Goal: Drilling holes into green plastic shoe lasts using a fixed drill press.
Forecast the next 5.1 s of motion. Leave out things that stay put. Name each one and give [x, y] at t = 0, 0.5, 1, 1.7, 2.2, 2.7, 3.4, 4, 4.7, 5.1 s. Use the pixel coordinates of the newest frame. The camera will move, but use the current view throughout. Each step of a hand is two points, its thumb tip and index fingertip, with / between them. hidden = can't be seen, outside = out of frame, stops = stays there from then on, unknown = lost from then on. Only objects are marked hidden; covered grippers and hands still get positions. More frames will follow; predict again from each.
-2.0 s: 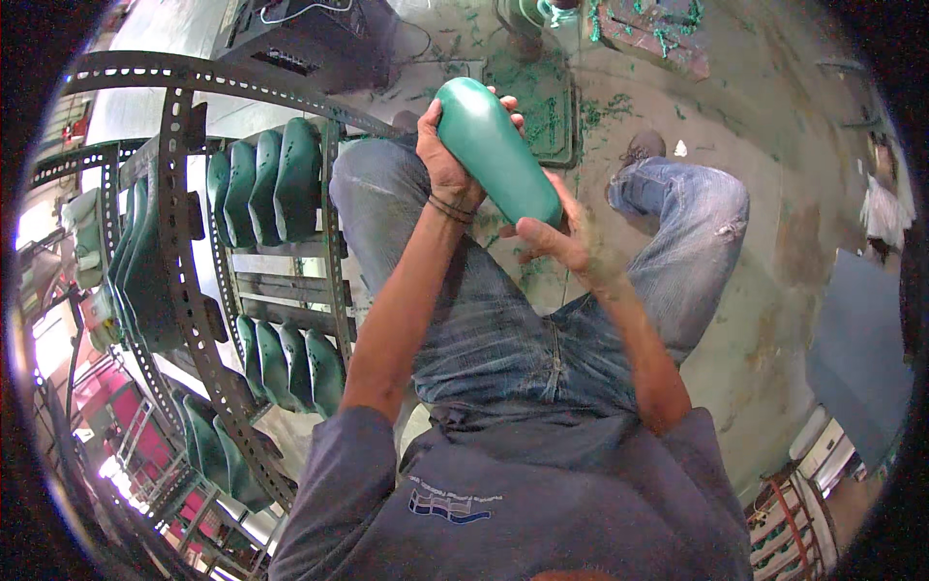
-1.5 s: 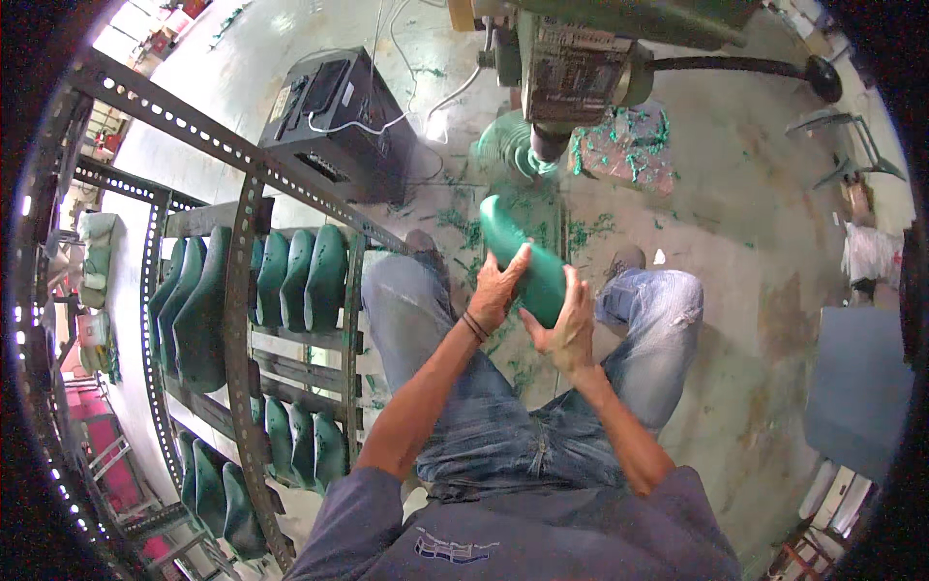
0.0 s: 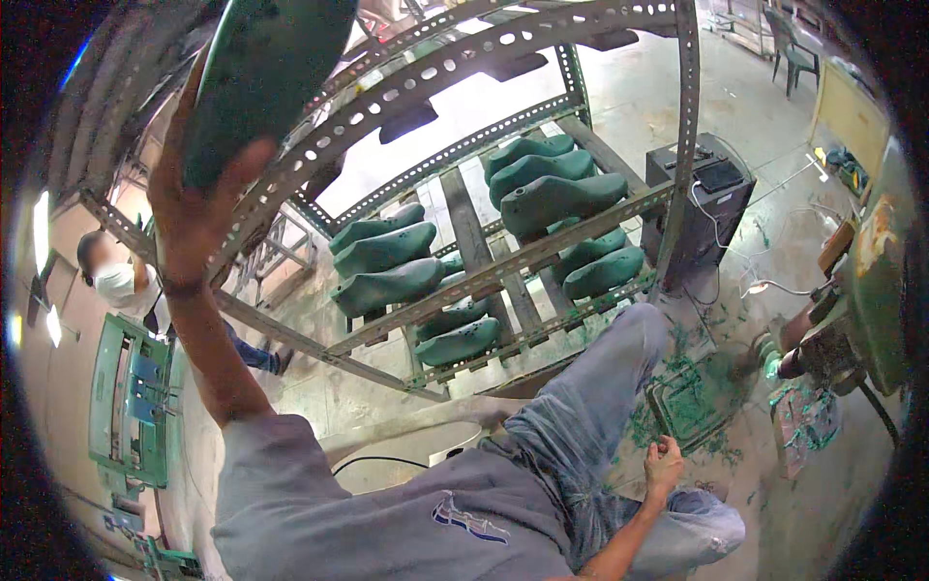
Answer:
green plastic shoe last: [264, 73] [335, 57] [242, 178] [249, 181] [249, 181] [249, 181] [249, 181] [249, 181] [234, 169] [269, 159]
green plastic shoe last: hidden hidden hidden hidden hidden [267, 75] [673, 423] [672, 428] stops
left hand: [264, 144]/[212, 67] [308, 86]/[319, 44] [229, 191]/[242, 162] outside [221, 56]/[216, 34] [394, 197]/[369, 136] [625, 475]/[647, 425] [218, 175]/[208, 147] [199, 237]/[230, 211] [248, 204]/[254, 166]
right hand: [653, 445]/[663, 436] [652, 449]/[663, 439] [648, 445]/[658, 435] [648, 445]/[656, 437] [651, 443]/[660, 435] [653, 434]/[663, 420] [665, 434]/[665, 422] [677, 430]/[671, 420] stops

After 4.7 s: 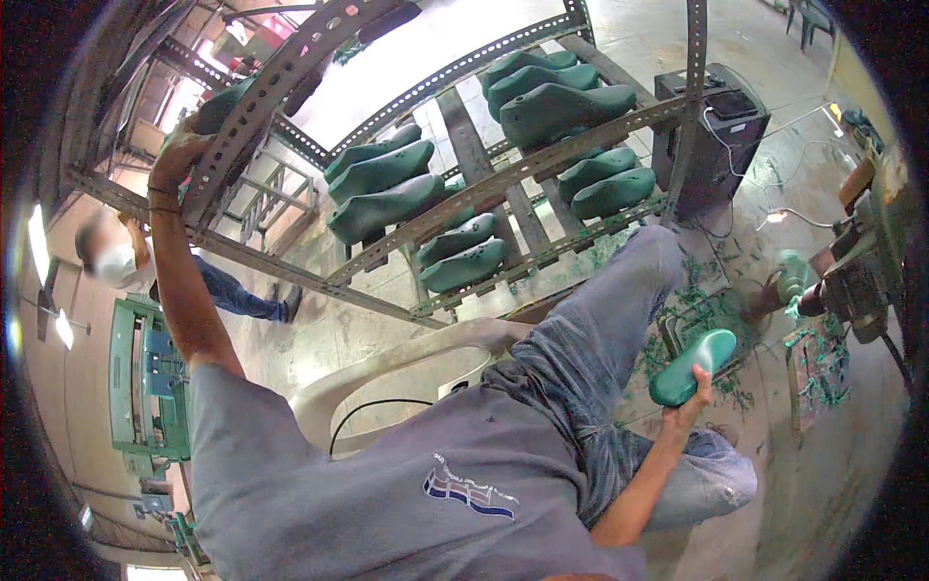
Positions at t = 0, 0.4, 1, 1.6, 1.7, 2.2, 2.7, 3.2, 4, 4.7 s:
green plastic shoe last: [222, 109] [259, 96] hidden hidden hidden hidden hidden hidden hidden hidden
green plastic shoe last: [691, 367] [689, 372] [697, 354] [693, 357] [688, 362] [688, 361] [684, 357] [704, 367] [735, 336] [725, 352]
left hand: [189, 180]/[220, 150] [239, 141]/[244, 104] [390, 143]/[402, 111] [720, 332]/[722, 344] [716, 350]/[720, 343] [718, 338]/[718, 339] [715, 337]/[713, 332] [719, 354]/[715, 350] [749, 297]/[756, 314] [751, 305]/[757, 321]
right hand: [701, 369]/[696, 359] [698, 374]/[693, 364] [682, 358]/[691, 355] [691, 383]/[679, 363] [683, 384]/[672, 365] [685, 381]/[671, 360] [691, 384]/[669, 362] [691, 375]/[705, 371] [705, 348]/[738, 359] [729, 361]/[724, 346]

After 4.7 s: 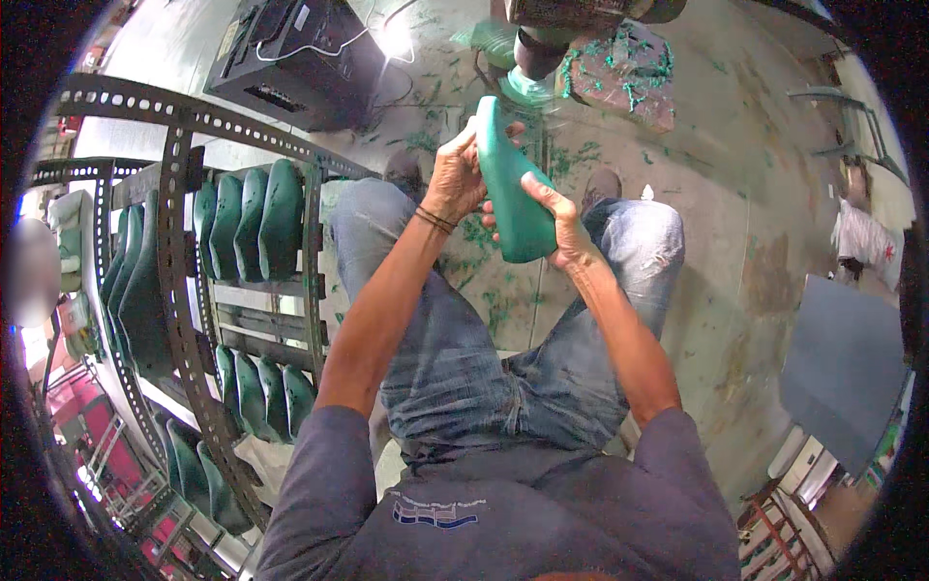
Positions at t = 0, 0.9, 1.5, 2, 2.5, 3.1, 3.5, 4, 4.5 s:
green plastic shoe last: [511, 186] [511, 201] [515, 176] [518, 145] [517, 165] [515, 140] stops
left hand: [475, 123]/[501, 120] [517, 163]/[507, 148] [479, 102]/[514, 118] [476, 83]/[521, 89] [484, 127]/[506, 123] [473, 96]/[512, 98] [473, 89]/[512, 94] [476, 100]/[510, 103] [479, 91]/[515, 95]
right hand: [523, 190]/[504, 178] [531, 197]/[499, 201] [503, 207]/[522, 182] [510, 174]/[508, 156] [504, 203]/[524, 168] [504, 179]/[514, 136] [506, 176]/[512, 140] [507, 182]/[513, 143] [508, 178]/[528, 139]

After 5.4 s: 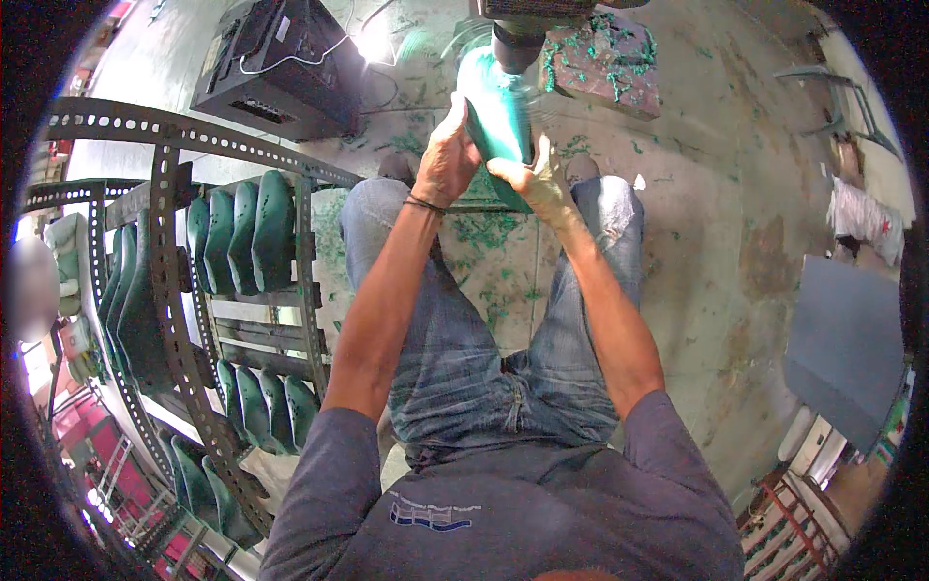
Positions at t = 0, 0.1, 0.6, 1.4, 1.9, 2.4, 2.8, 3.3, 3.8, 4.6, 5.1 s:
left hand: [459, 96]/[484, 90] [466, 96]/[488, 90] [469, 102]/[485, 93] [466, 116]/[477, 112] [462, 105]/[497, 99] [463, 103]/[490, 92] [470, 107]/[490, 98] [477, 147]/[490, 111] [487, 125]/[489, 110] [484, 120]/[491, 103] [513, 131]/[484, 114]
right hand: [487, 165]/[516, 132] [492, 168]/[515, 134] [493, 175]/[512, 126] [489, 174]/[523, 135] [495, 168]/[524, 126] [494, 172]/[523, 134] [493, 171]/[520, 132] [506, 154]/[509, 136] [495, 170]/[518, 118] stops

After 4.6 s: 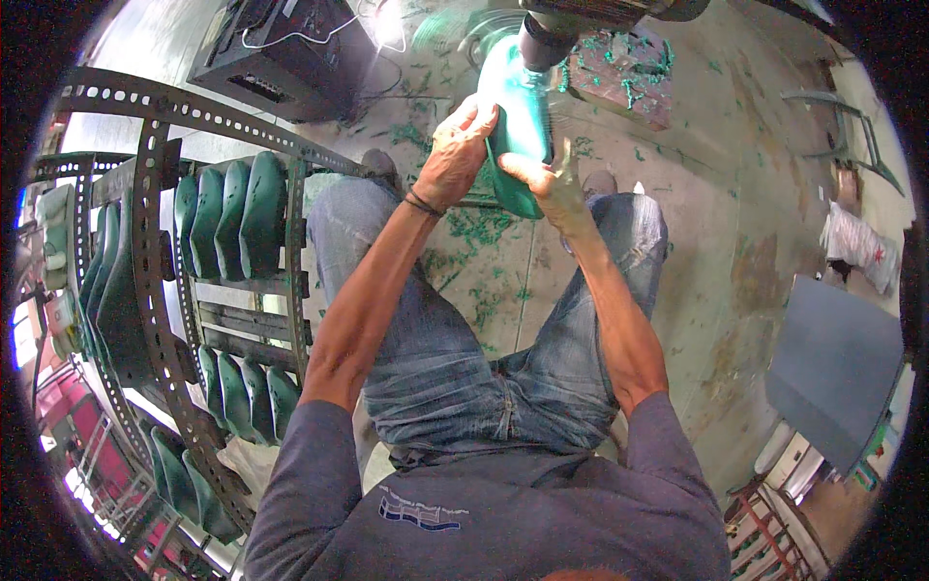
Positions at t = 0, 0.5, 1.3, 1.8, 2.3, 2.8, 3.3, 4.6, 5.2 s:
left hand: [497, 116]/[504, 100] [523, 130]/[494, 110] [506, 131]/[500, 107] [509, 118]/[502, 103] [512, 119]/[504, 98] [507, 117]/[502, 96] [478, 93]/[475, 97] [481, 86]/[504, 77] [488, 89]/[501, 69]
right hand: [503, 168]/[521, 123] [501, 171]/[528, 130] [503, 150]/[527, 120] [506, 153]/[528, 120] [510, 150]/[531, 120] [508, 150]/[528, 118] [496, 165]/[522, 129] [501, 161]/[527, 116] [499, 157]/[506, 132]

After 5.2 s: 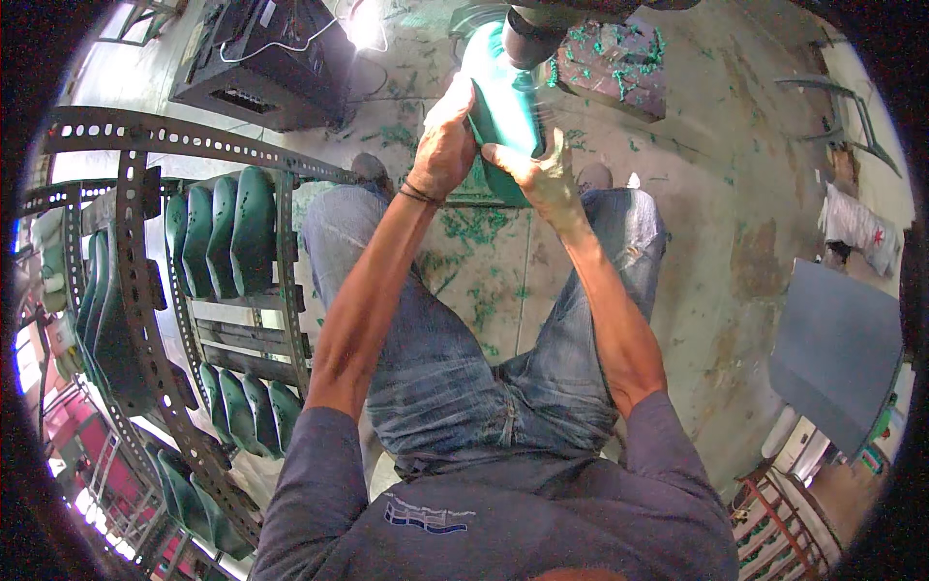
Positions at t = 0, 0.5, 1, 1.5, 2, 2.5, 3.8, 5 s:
green plastic shoe last: [504, 110] [500, 110] [471, 152] [458, 166] [466, 179] [459, 190] [456, 193] [455, 203]
left hand: [474, 88]/[488, 66] [486, 94]/[482, 79] [456, 150]/[442, 140] [455, 168]/[447, 174] [461, 185]/[453, 171] [449, 192]/[443, 190] [453, 210]/[447, 190] [451, 212]/[440, 201]
right hand: [490, 157]/[496, 130] [483, 150]/[520, 106] [477, 201]/[503, 152] [470, 213]/[481, 168] [481, 224]/[492, 174] [479, 237]/[488, 183] [475, 235]/[486, 193] [480, 245]/[484, 200]

